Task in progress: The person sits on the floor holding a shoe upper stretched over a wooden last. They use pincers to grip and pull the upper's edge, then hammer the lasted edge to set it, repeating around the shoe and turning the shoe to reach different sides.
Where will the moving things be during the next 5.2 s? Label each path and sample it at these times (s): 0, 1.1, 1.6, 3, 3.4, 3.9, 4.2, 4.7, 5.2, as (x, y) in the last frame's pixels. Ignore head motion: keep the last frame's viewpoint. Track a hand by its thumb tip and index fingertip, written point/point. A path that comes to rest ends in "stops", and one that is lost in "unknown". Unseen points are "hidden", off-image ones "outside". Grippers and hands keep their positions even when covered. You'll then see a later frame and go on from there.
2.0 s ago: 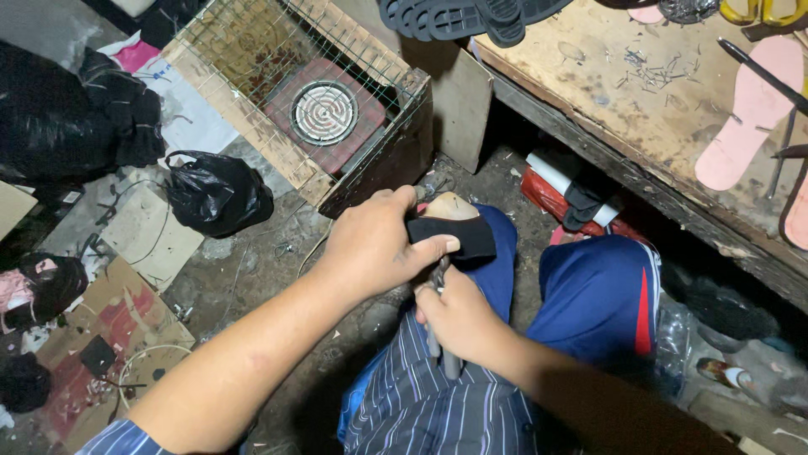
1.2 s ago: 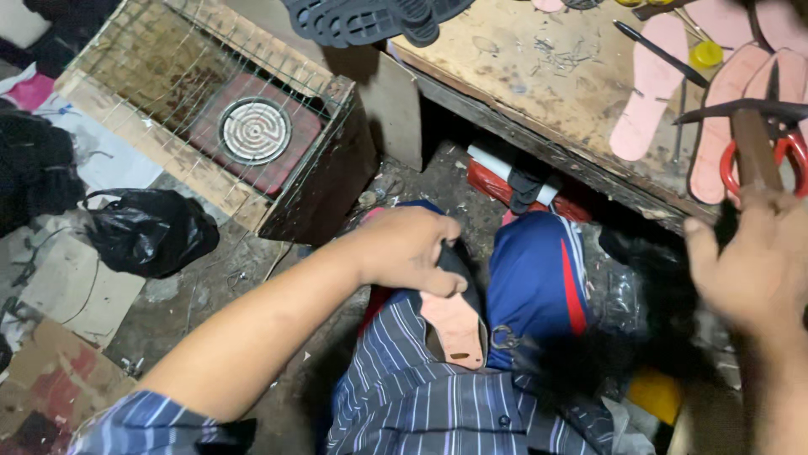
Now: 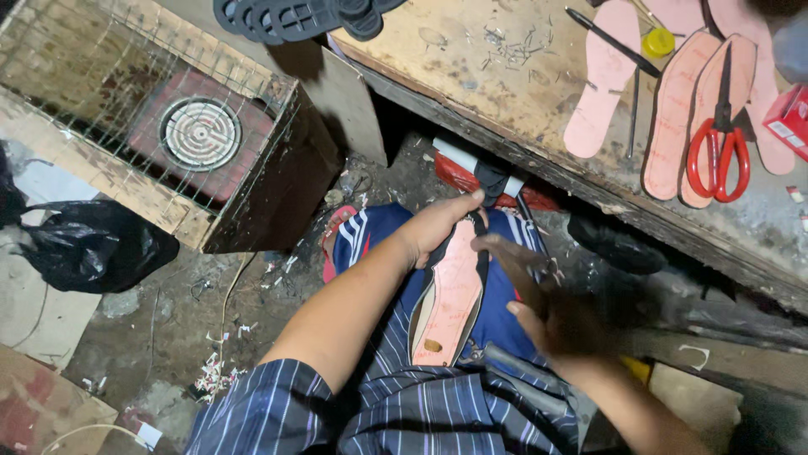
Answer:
black shoe upper on wooden last: (451, 293) (451, 293) (381, 280) (444, 262) (450, 258) (458, 278) (452, 276) (467, 278) (367, 281)
wooden-handled hammer: (520, 281) (567, 264) (519, 438) (689, 307) (597, 292) (751, 267) (580, 311) (659, 316) (478, 348)
left hand: (477, 189)/(489, 226) (474, 226)/(488, 238) (400, 292)/(415, 248) (493, 281)/(488, 243) (496, 274)/(497, 239) (486, 290)/(482, 257) (490, 282)/(485, 263) (499, 280)/(492, 245) (373, 299)/(388, 238)
right hand: (552, 300)/(574, 282) (546, 308)/(560, 298) (535, 334)/(534, 286) (641, 317)/(692, 262) (600, 315)/(625, 262) (662, 315)/(658, 323) (563, 327)/(582, 323) (593, 340)/(607, 327) (490, 345)/(492, 298)

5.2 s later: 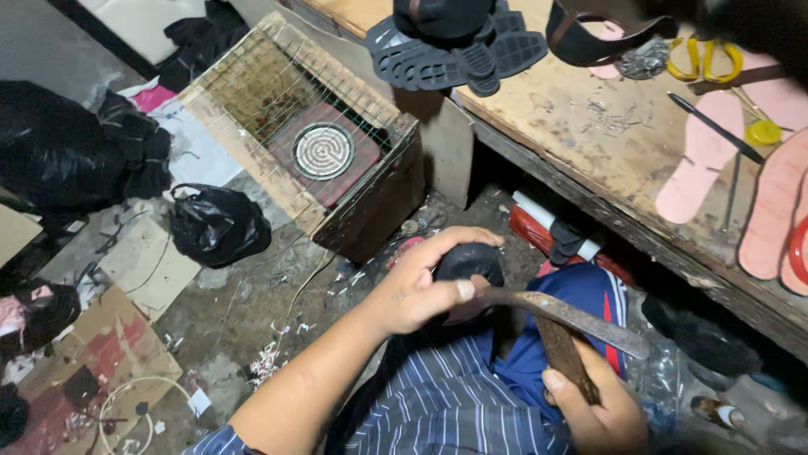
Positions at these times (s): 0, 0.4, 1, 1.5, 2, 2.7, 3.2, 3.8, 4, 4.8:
black shoe upper on wooden last: (467, 276) (461, 277) (453, 293) (411, 251) (489, 298) (477, 266) (486, 292) (495, 314) (483, 326) (468, 320)
wooden-handled hammer: (561, 344) (587, 314) (543, 292) (750, 189) (750, 241) stops
left hand: (471, 290)/(491, 246) (472, 290)/(483, 257) (464, 307)/(469, 273) (413, 237)/(409, 199) (434, 252)/(489, 226) (461, 267)/(477, 232) (467, 309)/(480, 265) (479, 349)/(462, 310) (481, 337)/(478, 255) (491, 321)/(501, 243)
right hand: (552, 380)/(560, 338) (586, 360)/(588, 306) (578, 358)/(593, 301) (724, 265)/(745, 236) (549, 326)/(516, 306) (524, 313)/(530, 272) (513, 326)/(520, 287) (553, 294)/(532, 276) (539, 270)/(507, 267) (511, 299)/(501, 278)

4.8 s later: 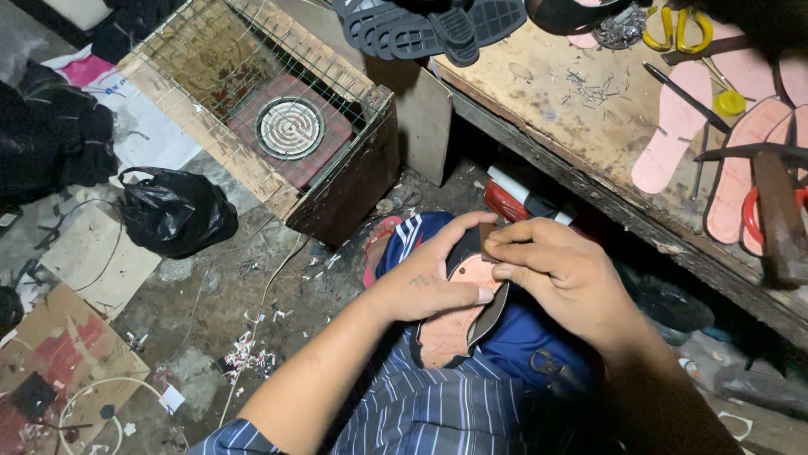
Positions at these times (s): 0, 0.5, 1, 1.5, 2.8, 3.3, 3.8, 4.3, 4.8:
black shoe upper on wooden last: (462, 297) (466, 294) (424, 226) (453, 231) (471, 260) (459, 198) (490, 247) (449, 242) (457, 229)
metal pincers with grey handles: (555, 372) (555, 372) (555, 372) (519, 319) (526, 321) (496, 272) (532, 328) (492, 311) (506, 304)
left hand: (486, 297)/(492, 217) (494, 291)/(494, 213) (438, 255)/(418, 173) (459, 264)/(449, 180) (477, 292)/(479, 214) (463, 225)/(453, 142) (484, 274)/(488, 195) (455, 272)/(456, 191) (465, 262)/(456, 180)
right hand: (505, 274)/(495, 253) (516, 255)/(509, 239) (563, 386)/(580, 372) (517, 356)/(500, 296) (515, 347)/(511, 336) (482, 269)/(483, 251) (516, 332)/(507, 313) (492, 316)/(467, 288) (488, 296)/(483, 281)

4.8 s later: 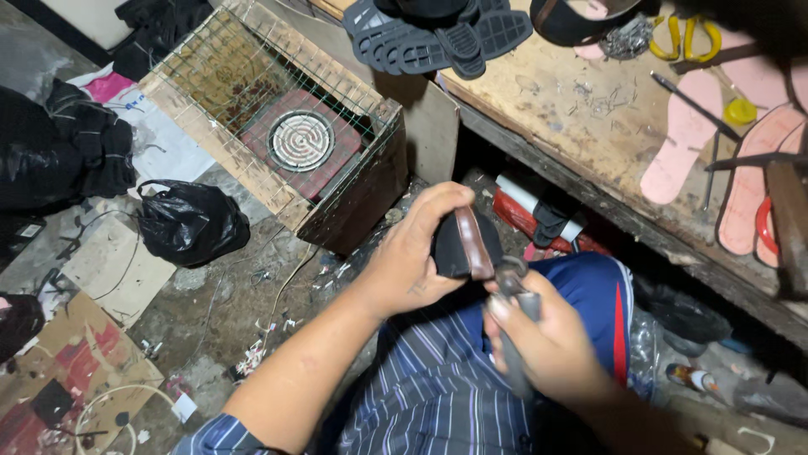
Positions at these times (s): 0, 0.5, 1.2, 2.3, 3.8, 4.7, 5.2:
black shoe upper on wooden last: (466, 243) (450, 201) (447, 299) (453, 301) (453, 335) (461, 314) (444, 279)
metal pincers with grey handles: (515, 316) (498, 296) (558, 379) hidden hidden hidden hidden
left hand: (474, 275)/(465, 195) (459, 215)/(426, 146) (455, 231)/(467, 213) (466, 245)/(489, 223) (446, 366)/(458, 312) (452, 356)/(481, 257) (461, 312)/(445, 231)
right hand: (497, 308)/(492, 293) (505, 300)/(494, 299) (550, 340)/(550, 309) (507, 244)/(486, 232) (499, 319)/(488, 310) (504, 311)/(497, 270) (577, 341)/(592, 317)

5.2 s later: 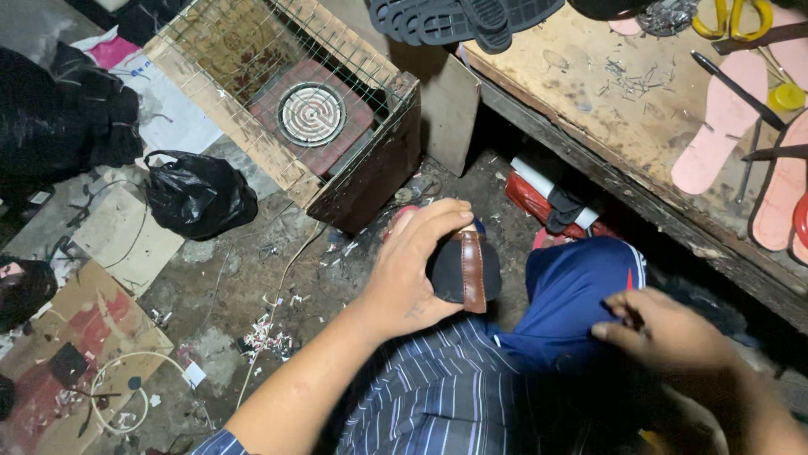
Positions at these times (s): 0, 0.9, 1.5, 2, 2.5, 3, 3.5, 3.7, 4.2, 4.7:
black shoe upper on wooden last: (463, 265) (490, 224) (500, 196) (537, 266) (518, 257) (538, 261) (518, 260) (517, 264) (524, 259) (523, 255)
metal pincers with grey handles: hidden (510, 294) (518, 253) (582, 338) (596, 334) (601, 343) (564, 316) (559, 314) (557, 296) (567, 288)
left hand: (479, 299)/(467, 215) (492, 255)/(495, 177) (499, 224)/(501, 148) (567, 266)/(590, 237) (572, 284)/(593, 253) (546, 277)/(559, 244) (524, 296)/(547, 256) (524, 290)/(549, 253) (549, 265)/(547, 238) (550, 268)/(540, 242)
right hand: (592, 332)/(609, 307) (507, 334)/(496, 311) (498, 251)/(511, 228) (587, 325)/(567, 313) (594, 322)/(571, 312) (598, 347)/(580, 332) (565, 337)/(574, 312) (559, 339)/(571, 328) (559, 321)/(572, 303) (563, 308)/(578, 290)

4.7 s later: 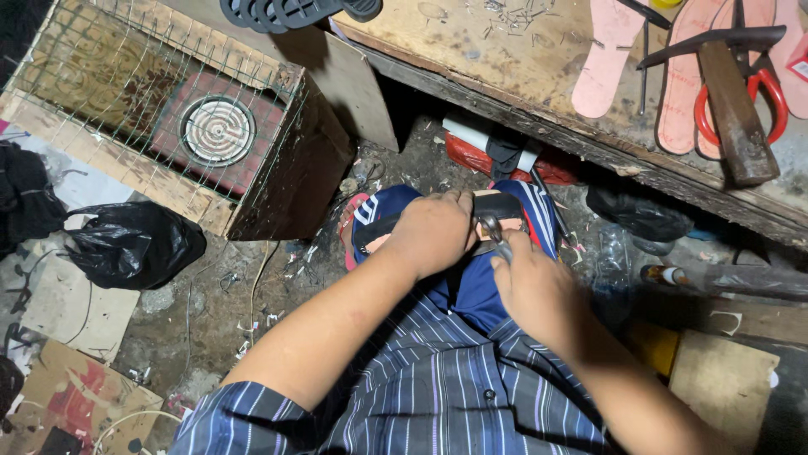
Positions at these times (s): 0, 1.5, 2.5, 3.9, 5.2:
black shoe upper on wooden last: (448, 221) (449, 232) (465, 220) (463, 227) (456, 232)
metal pincers with grey handles: (497, 243) (443, 271) (447, 262) (500, 283) (527, 264)
left hand: (476, 227)/(462, 203) (394, 264)/(401, 230) (426, 241)/(422, 201) (475, 239)/(472, 200) (479, 253)/(501, 215)
right hand: (498, 264)/(509, 241) (443, 292)/(446, 253) (451, 284)/(464, 271) (499, 271)/(481, 266) (514, 274)/(505, 268)

